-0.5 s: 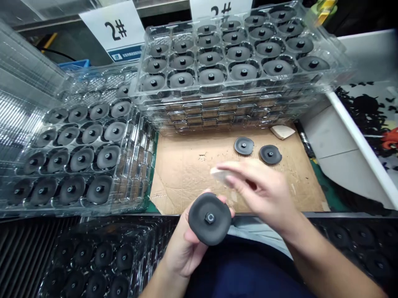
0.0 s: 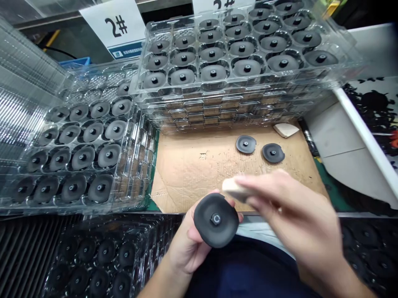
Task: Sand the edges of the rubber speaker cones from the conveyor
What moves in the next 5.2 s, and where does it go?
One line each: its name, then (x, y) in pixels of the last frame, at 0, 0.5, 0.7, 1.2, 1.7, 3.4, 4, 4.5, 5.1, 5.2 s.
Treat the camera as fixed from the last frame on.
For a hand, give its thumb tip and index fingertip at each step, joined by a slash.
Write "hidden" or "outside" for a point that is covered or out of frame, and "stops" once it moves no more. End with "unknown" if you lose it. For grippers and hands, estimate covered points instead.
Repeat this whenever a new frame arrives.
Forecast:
black rubber speaker cone: (216, 220) (213, 212) (202, 212) (206, 213) (199, 209) hidden (204, 219) (196, 207) (192, 219) (203, 219)
white triangular sanding pad: (235, 189) (209, 191) (228, 192) (192, 191) (235, 194) hidden hidden (214, 227) (224, 189) (225, 189)
left hand: (201, 230)/(218, 196) (198, 221)/(212, 194) (182, 231)/(203, 189) (193, 225)/(210, 189) (180, 226)/(196, 188) unknown
right hand: (237, 202)/(219, 193) (221, 195)/(202, 196) (229, 191)/(219, 188) (222, 193)/(203, 189) (238, 192)/(228, 188) (208, 218)/(190, 226) (223, 197)/(214, 195) (217, 219)/(202, 215) (232, 198)/(220, 195) (233, 200)/(222, 197)

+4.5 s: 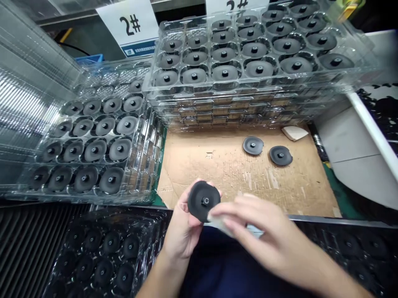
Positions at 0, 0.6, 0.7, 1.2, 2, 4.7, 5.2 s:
black rubber speaker cone: (205, 201) (202, 212) (213, 213) (231, 221) outside hidden hidden
black rubber speaker cone: hidden hidden hidden hidden hidden outside (240, 200)
white triangular sanding pad: (220, 223) (229, 187) (229, 187) (237, 182) stops
left hand: (204, 216)/(202, 183) (185, 234)/(192, 181) (216, 241)/(186, 181) (244, 248)/(202, 187) outside (227, 185)/(230, 185) (241, 222)/(224, 184)
right hand: (225, 214)/(210, 210) (238, 196)/(226, 193) (238, 198)/(228, 195) (250, 222)/(246, 210) unknown

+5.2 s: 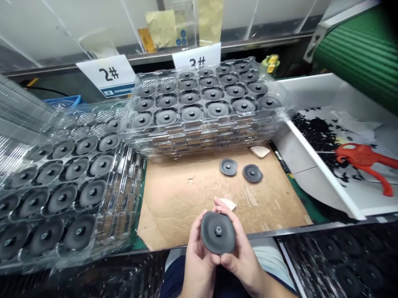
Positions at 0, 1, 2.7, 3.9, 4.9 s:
black rubber speaker cone: (218, 232) (196, 237) (268, 246) (347, 218) (346, 214)
left hand: (218, 259)/(204, 215) (189, 256)/(191, 214) (258, 234)/(275, 242) (253, 239)/(257, 237) (243, 233)/(246, 232)
right hand: (221, 263)/(217, 211) (221, 204)/(212, 192) (270, 282)/(259, 222) (326, 206)/(357, 204) (323, 202)/(350, 199)

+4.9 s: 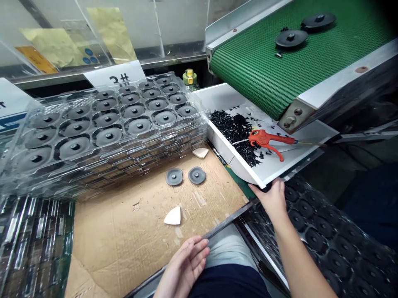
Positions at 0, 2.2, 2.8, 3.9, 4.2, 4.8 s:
black rubber speaker cone: (266, 186) (222, 141) outside outside outside outside
right hand: (250, 183)/(267, 173) (227, 135)/(209, 136) (145, 274)/outside (194, 140)/(198, 130) (206, 109)/(205, 109) (205, 113)/(205, 111)

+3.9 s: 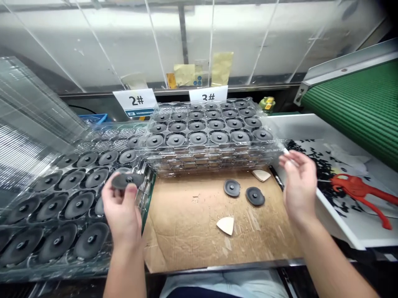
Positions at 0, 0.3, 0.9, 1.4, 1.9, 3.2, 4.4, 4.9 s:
black rubber speaker cone: (128, 180) (131, 144) (137, 144) (175, 212) (195, 244) hidden (202, 249) (197, 252)
white triangular sanding pad: (226, 225) (226, 225) (226, 225) (226, 226) (228, 233) hidden (218, 255) (218, 236)
left hand: (136, 183)/(120, 175) (139, 144)/(129, 141) (148, 142)/(134, 140) (168, 223)/(170, 198) (185, 251)/(191, 224) (201, 260)/(210, 236) (192, 261)/(201, 228) (181, 256)/(200, 231)
right hand: (285, 161)/(288, 152) (293, 135)/(287, 134) (289, 138)/(286, 136) (231, 230)/(227, 219) (224, 235)/(219, 229) (199, 252)/(182, 258) (221, 247)/(207, 247) (221, 227)/(212, 224)

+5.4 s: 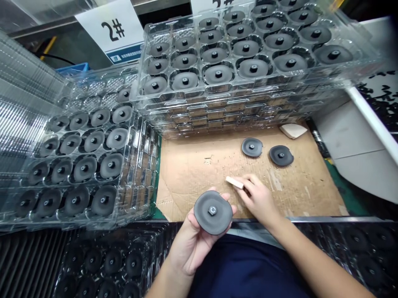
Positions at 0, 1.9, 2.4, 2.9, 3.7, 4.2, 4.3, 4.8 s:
black rubber speaker cone: (213, 212) (214, 222) (215, 222) (216, 222) (205, 212) (215, 216) (215, 216) (219, 225)
white triangular sanding pad: (234, 182) (226, 200) hidden hidden (209, 234) (228, 208) (218, 200) (230, 180)
left hand: (194, 211)/(211, 192) (197, 225)/(214, 199) unknown
right hand: (238, 189)/(231, 180) (235, 197)/(225, 195) (224, 219)/(205, 218) (224, 207)/(202, 212) (205, 230)/(190, 230) (239, 214)/(221, 212) (237, 216)/(217, 213) (240, 186)/(224, 186)

